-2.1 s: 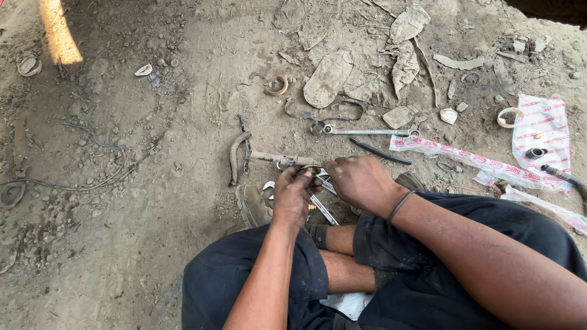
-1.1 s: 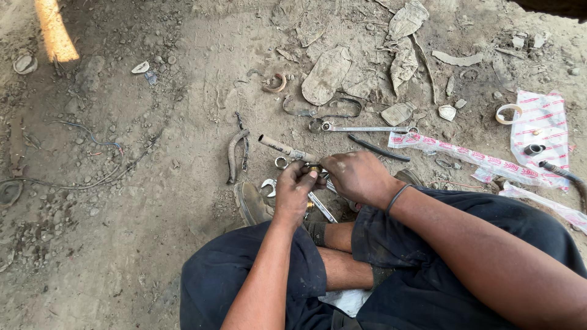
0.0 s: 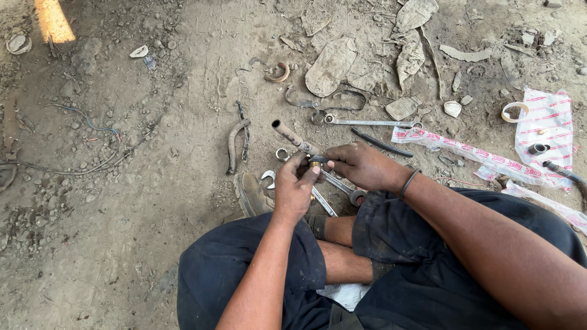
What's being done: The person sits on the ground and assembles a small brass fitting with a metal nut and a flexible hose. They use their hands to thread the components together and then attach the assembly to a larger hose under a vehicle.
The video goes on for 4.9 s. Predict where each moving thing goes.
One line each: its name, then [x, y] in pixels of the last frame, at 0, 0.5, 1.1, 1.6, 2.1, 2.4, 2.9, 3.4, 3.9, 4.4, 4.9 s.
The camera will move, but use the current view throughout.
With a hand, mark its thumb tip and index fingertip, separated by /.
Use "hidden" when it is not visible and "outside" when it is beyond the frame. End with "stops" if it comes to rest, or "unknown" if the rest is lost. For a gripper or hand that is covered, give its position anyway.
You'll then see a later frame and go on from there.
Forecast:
dusty beige hose piece: [295, 138] [290, 131] [290, 129] [286, 130] [274, 130] [285, 131] [288, 132] [296, 138] [297, 140] [299, 149] [285, 154]
small tarnished brass fitting: [316, 164] [311, 158] [308, 158] [307, 158] [299, 153] [308, 157] [308, 157] [311, 164] [312, 165] [310, 168] hidden
left hand: [317, 167]/[318, 154] [311, 160]/[308, 148] [309, 159]/[304, 145] [308, 159]/[302, 145] [300, 154]/[298, 142] [308, 159]/[304, 147] [309, 161]/[306, 146] [313, 166]/[314, 155] [313, 169]/[311, 153] [312, 172]/[312, 159] [304, 165]/[309, 163]
right hand: [328, 167]/[324, 159] [332, 162]/[326, 154] [328, 160]/[324, 152] [333, 162]/[328, 158] [330, 157]/[327, 146] [327, 160]/[326, 151] [333, 165]/[328, 156] [331, 166]/[326, 160] [330, 168]/[320, 159] [323, 170]/[320, 166] [324, 173]/[313, 162]

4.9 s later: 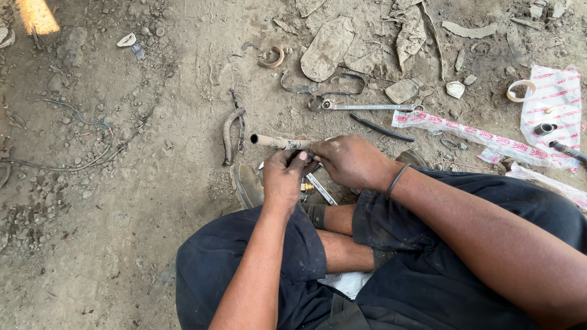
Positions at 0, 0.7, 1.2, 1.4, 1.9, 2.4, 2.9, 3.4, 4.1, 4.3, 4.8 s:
dusty beige hose piece: [283, 143] [279, 140] [272, 148] [273, 151] [280, 156] [284, 164] [280, 164] [281, 168] [284, 173] [285, 175] [294, 182]
thin metal blade: [314, 152] [311, 150] [330, 145] [331, 148] [334, 163] [334, 166] [334, 166] [334, 167] [336, 173] [336, 174] [333, 179]
small tarnished brass fitting: hidden hidden [306, 147] [305, 146] [307, 150] [309, 153] [309, 153] [310, 155] [311, 160] [311, 162] [311, 157]
left hand: [302, 154]/[307, 151] [304, 152]/[304, 136] [304, 148]/[303, 130] [303, 148]/[299, 132] [308, 151]/[300, 129] [308, 157]/[301, 134] [302, 157]/[301, 132] [302, 157]/[301, 137] [301, 154]/[304, 143] [299, 153]/[304, 144] [306, 158]/[311, 152]
right hand: [323, 161]/[311, 150] [321, 155]/[314, 147] [311, 138]/[317, 149] [310, 143]/[321, 156] [312, 147]/[315, 158] [314, 151]/[312, 153] [318, 151]/[316, 154] [319, 148]/[318, 157] [319, 148]/[318, 161] [320, 147]/[318, 161] [318, 154]/[313, 166]

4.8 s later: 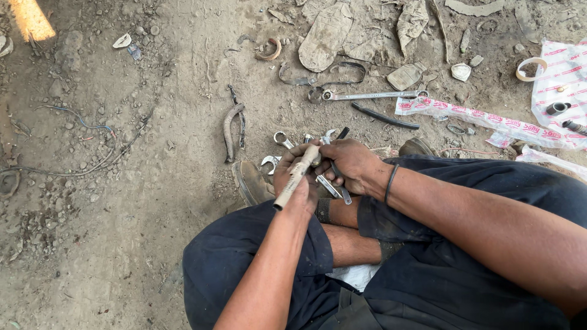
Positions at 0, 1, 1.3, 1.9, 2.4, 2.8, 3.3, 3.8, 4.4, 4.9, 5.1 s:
dusty beige hose piece: [297, 176] [354, 162] [353, 162] [355, 158] [348, 161] [355, 155] [364, 149] hidden hidden hidden hidden
thin metal blade: [337, 171] [333, 126] [334, 124] [336, 122] [338, 123] hidden hidden hidden hidden hidden hidden
small tarnished brass fitting: [313, 150] [313, 140] [316, 139] [316, 137] [317, 137] [305, 145] [306, 154] [318, 146] hidden hidden hidden
short black hose with nut and brass fitting: [312, 181] [312, 181] [312, 181] [312, 181] [312, 181] [312, 181] [312, 181] [312, 181] [300, 154] [314, 153] [313, 153]
left hand: [308, 152]/[314, 145] [321, 144]/[311, 129] [319, 146]/[311, 129] [317, 145]/[310, 131] [313, 144]/[311, 142] [309, 144]/[308, 146] [316, 151]/[313, 152] [315, 138]/[320, 147] [307, 170]/[304, 167] [310, 146]/[315, 144] [309, 142]/[313, 144]
right hand: [320, 147]/[317, 159] [315, 130]/[317, 140] [317, 131]/[324, 143] [317, 126]/[321, 139] [317, 127]/[320, 139] [340, 126]/[344, 128] [346, 125]/[358, 132] [321, 146]/[317, 143] [315, 135]/[315, 137] stops

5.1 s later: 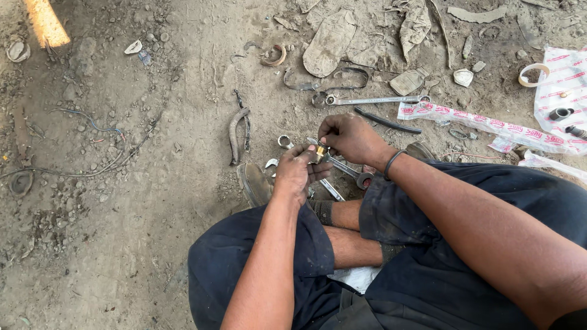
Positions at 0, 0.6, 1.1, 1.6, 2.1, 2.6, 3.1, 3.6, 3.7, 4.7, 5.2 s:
short black hose with nut and brass fitting: [316, 156] [312, 148] [311, 147] [302, 146] [307, 149] [310, 151] [312, 147] [316, 152] [315, 155] [317, 162] [314, 168]
left hand: [313, 146]/[317, 148] [310, 147]/[312, 140] [311, 139]/[313, 141] [293, 137]/[304, 138] [299, 137]/[311, 144] [302, 136]/[317, 141] [302, 133]/[317, 138] [302, 134]/[306, 136] [308, 137]/[309, 131] [307, 137]/[310, 134] [303, 135]/[308, 136]
right hand: [320, 139]/[321, 140] [322, 144]/[315, 135] [316, 144]/[314, 132] [308, 150]/[309, 130] [311, 157]/[303, 135] [316, 153]/[301, 134] [313, 148]/[305, 137] [315, 145]/[310, 129] [315, 141]/[315, 124] [317, 144]/[314, 125] [319, 144]/[315, 129]

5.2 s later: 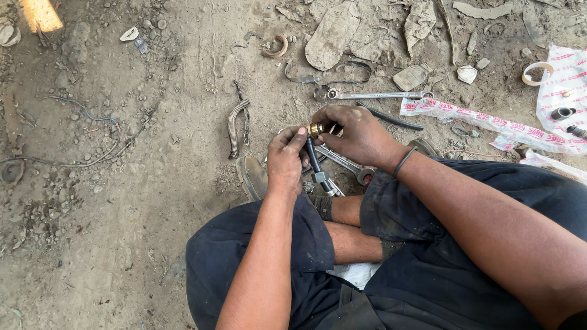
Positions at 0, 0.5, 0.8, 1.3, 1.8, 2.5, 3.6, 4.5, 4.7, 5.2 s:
short black hose with nut and brass fitting: [315, 163] [318, 169] [318, 166] [311, 126] [314, 111] [316, 158] [348, 174] stops
left hand: [303, 129]/[308, 131] [308, 135]/[311, 142] [306, 134]/[311, 133] [309, 132]/[310, 118] [313, 135]/[316, 121] [311, 131]/[311, 129] [314, 167]/[309, 163] [288, 189]/[285, 185] [287, 182]/[276, 174] [262, 177]/[252, 171]
right hand: [320, 139]/[317, 123] [322, 145]/[319, 127] [319, 140]/[317, 126] [320, 134]/[325, 119] [317, 129]/[318, 122] [315, 134]/[319, 129] [335, 157]/[328, 149] [553, 91]/[565, 87] [555, 137]/[562, 137] [508, 132]/[515, 124]

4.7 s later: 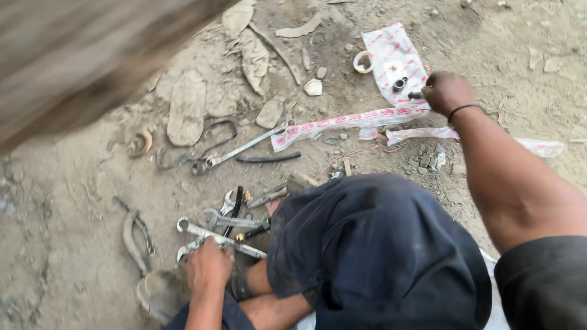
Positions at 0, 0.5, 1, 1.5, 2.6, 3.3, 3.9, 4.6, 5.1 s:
dark steel hex nut: [399, 85] [398, 84] hidden hidden [316, 96] [210, 216] [225, 234] [227, 240] [212, 238]
steel threaded connector: hidden [189, 262] [186, 265] [186, 265] [199, 246] [221, 214] [229, 205] [229, 215] [221, 203]
left hand: [228, 249]/[215, 246] [202, 257]/[191, 256] [200, 257]/[189, 256] [199, 258]/[189, 258] [210, 239]/[203, 237] [210, 215]/[207, 210] [219, 208]/[221, 200] [219, 215]/[231, 212] [219, 208]/[215, 197]
right hand: [421, 89]/[427, 86] [388, 100]/[391, 91] [394, 73]/[398, 69] [380, 69]/[386, 70] [293, 86]/[287, 95] [214, 179]/[214, 183] [236, 201]/[240, 206] [235, 213]/[237, 214] [227, 198]/[228, 201]

